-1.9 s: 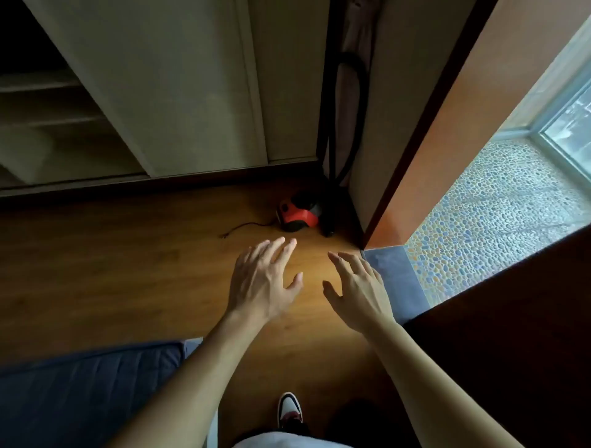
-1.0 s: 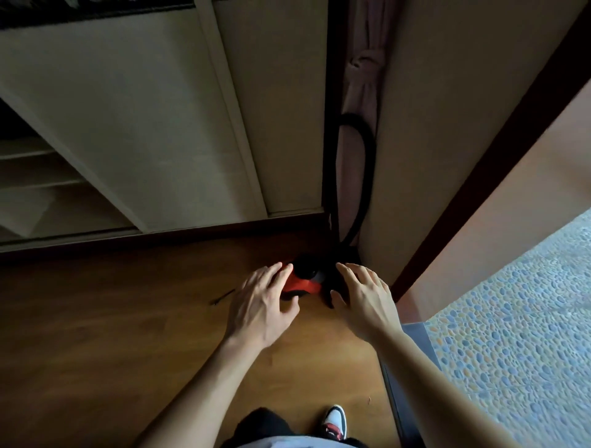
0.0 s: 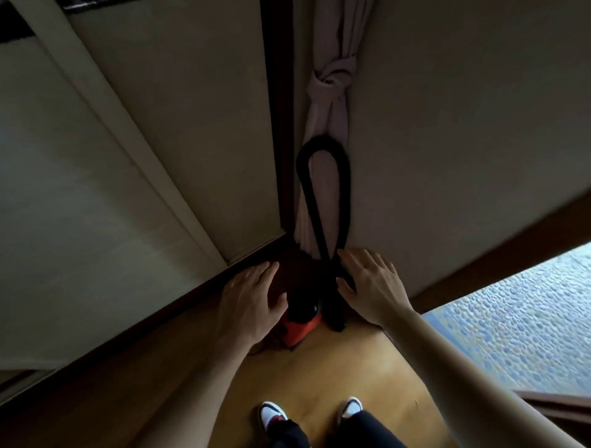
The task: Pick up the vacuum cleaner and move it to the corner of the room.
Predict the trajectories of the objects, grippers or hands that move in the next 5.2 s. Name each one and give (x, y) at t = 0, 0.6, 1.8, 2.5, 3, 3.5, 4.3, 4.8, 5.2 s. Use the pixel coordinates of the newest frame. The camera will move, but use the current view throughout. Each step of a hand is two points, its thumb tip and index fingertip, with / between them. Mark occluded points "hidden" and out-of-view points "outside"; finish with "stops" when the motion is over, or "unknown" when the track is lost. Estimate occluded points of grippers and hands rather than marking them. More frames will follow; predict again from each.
red and black vacuum cleaner: (299, 319) (299, 319) (300, 322) (286, 314) (245, 321) (201, 327) (202, 337) (181, 438) outside
left hand: (285, 293)/(275, 264) (310, 297)/(305, 282) (311, 304)/(308, 302) (292, 298)/(288, 301) (248, 287)/(246, 287) (187, 288)/(182, 297) (176, 298)/(170, 307) (108, 437)/(101, 436) outside
right hand: (340, 280)/(342, 255) (335, 275)/(338, 260) (311, 270)/(313, 267) (300, 264)/(305, 266) (268, 234)/(281, 237) (216, 234)/(231, 237) (210, 232)/(230, 235) (121, 340)/(146, 330) outside

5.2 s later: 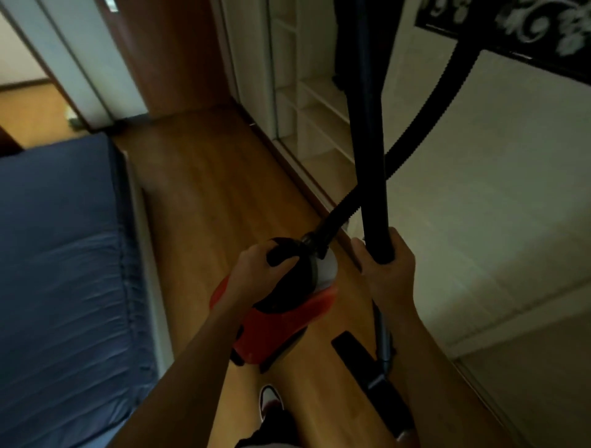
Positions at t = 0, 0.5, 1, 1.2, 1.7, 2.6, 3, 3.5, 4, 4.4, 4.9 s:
red and black vacuum cleaner: (275, 302) (197, 225) (190, 170) (194, 139) (186, 105) (136, 61) (140, 52) (135, 39) (110, 29) (89, 26) (66, 25)
black power cord with plug: hidden (203, 308) hidden hidden hidden hidden (149, 107) (132, 88) (118, 72) (102, 68) hidden
left hand: (295, 256)/(289, 256) (214, 188)/(210, 188) (194, 143)/(188, 146) (195, 122)/(191, 127) (178, 87)/(176, 94) (135, 50)/(135, 55) (137, 42)/(136, 45) (129, 30)/(127, 33) (109, 25)/(106, 23) (86, 21)/(85, 21) (59, 24)/(58, 24)
right hand: (353, 242)/(367, 255) (251, 166)/(256, 168) (228, 116)/(235, 121) (225, 90)/(232, 95) (207, 69)/(215, 75) (149, 32)/(149, 27) (154, 30)/(159, 35) (146, 18)/(152, 22) (117, 10)/(119, 9) (93, 6)/(97, 8) (61, 7)/(65, 5)

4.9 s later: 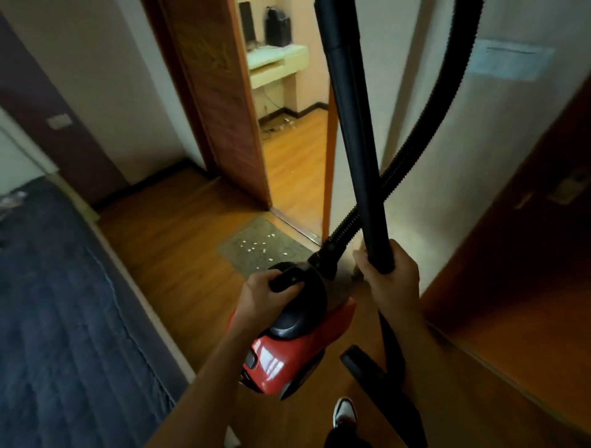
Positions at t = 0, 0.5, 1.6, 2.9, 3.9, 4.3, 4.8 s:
red and black vacuum cleaner: (293, 328) (264, 244) (124, 173) (88, 111) (71, 97) (86, 93) (98, 106)
left hand: (300, 285)/(295, 287) (254, 215)/(251, 218) (118, 156)/(117, 161) (85, 104)/(83, 102) (74, 93)/(72, 97) (86, 88)/(83, 87) (102, 103)/(100, 104)
right hand: (354, 254)/(367, 261) (284, 183)/(293, 184) (141, 131)/(148, 131) (101, 87)/(105, 87) (87, 79)/(88, 76) (101, 77)/(106, 79) (116, 88)/(119, 88)

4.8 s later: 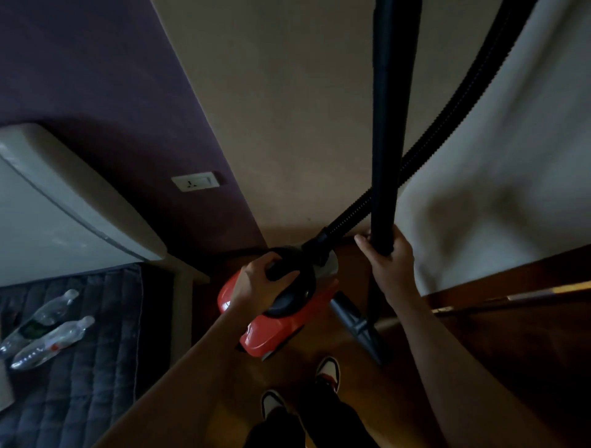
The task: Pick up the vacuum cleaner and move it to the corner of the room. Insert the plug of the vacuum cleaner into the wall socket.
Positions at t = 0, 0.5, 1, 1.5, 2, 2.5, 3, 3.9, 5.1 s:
red and black vacuum cleaner: (279, 302) (301, 289) (309, 289) (306, 284) (300, 286) (307, 284) (307, 283) (290, 294) (296, 285)
black power cord with plug: hidden hidden hidden (272, 306) (272, 306) (272, 306) (272, 306) (272, 306) (270, 292)
left hand: (294, 274)/(287, 267) (314, 274)/(310, 268) (319, 273)/(317, 270) (313, 268)/(312, 264) (309, 272)/(308, 267) (321, 269)/(316, 257) (320, 270)/(316, 258) (276, 292)/(272, 280) (274, 290)/(270, 285)
right hand: (357, 239)/(367, 243) (345, 249)/(351, 250) (345, 246)/(351, 246) (349, 239)/(356, 238) (350, 239)/(355, 240) (355, 239)/(362, 240) (354, 238)/(359, 242) (295, 284)/(296, 278) (294, 286)/(295, 271)

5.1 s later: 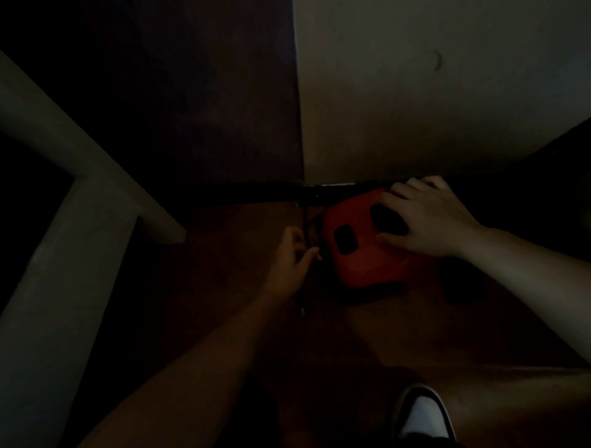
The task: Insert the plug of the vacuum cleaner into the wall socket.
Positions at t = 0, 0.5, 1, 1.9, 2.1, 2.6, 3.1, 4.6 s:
black power cord with plug: (303, 263) (307, 268) (305, 258) (272, 188) (272, 199) (262, 224) (260, 224) (269, 245)
left hand: (317, 250)/(310, 239) (314, 272)/(315, 251) (316, 264)/(308, 246) (266, 204)/(263, 203) (277, 240)/(278, 226) (310, 256)/(322, 243) (311, 280)/(311, 272) (331, 258)/(323, 234)

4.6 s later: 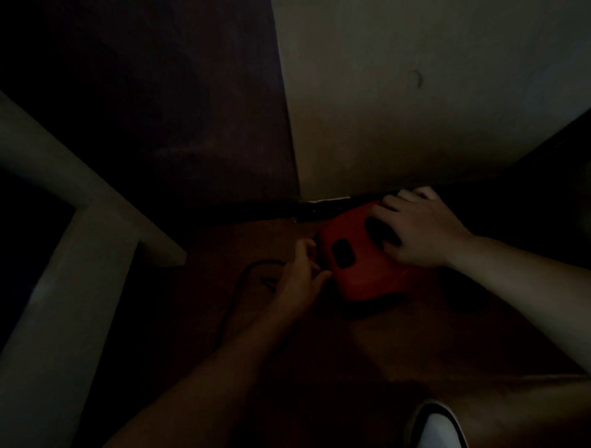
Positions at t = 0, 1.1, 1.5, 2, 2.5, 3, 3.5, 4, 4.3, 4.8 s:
black power cord with plug: (268, 263) (278, 261) (264, 274) (268, 273) (266, 273) (271, 274) (273, 273) (268, 275) (269, 276) (260, 276)
left hand: (329, 273)/(320, 250) (274, 258)/(274, 260) (316, 272)/(317, 266) (321, 262)/(320, 245) (323, 283)/(315, 285) (323, 293)/(324, 304) (317, 308)/(313, 322) (315, 303)/(313, 316) (298, 294)/(295, 294) (315, 264)/(314, 264)

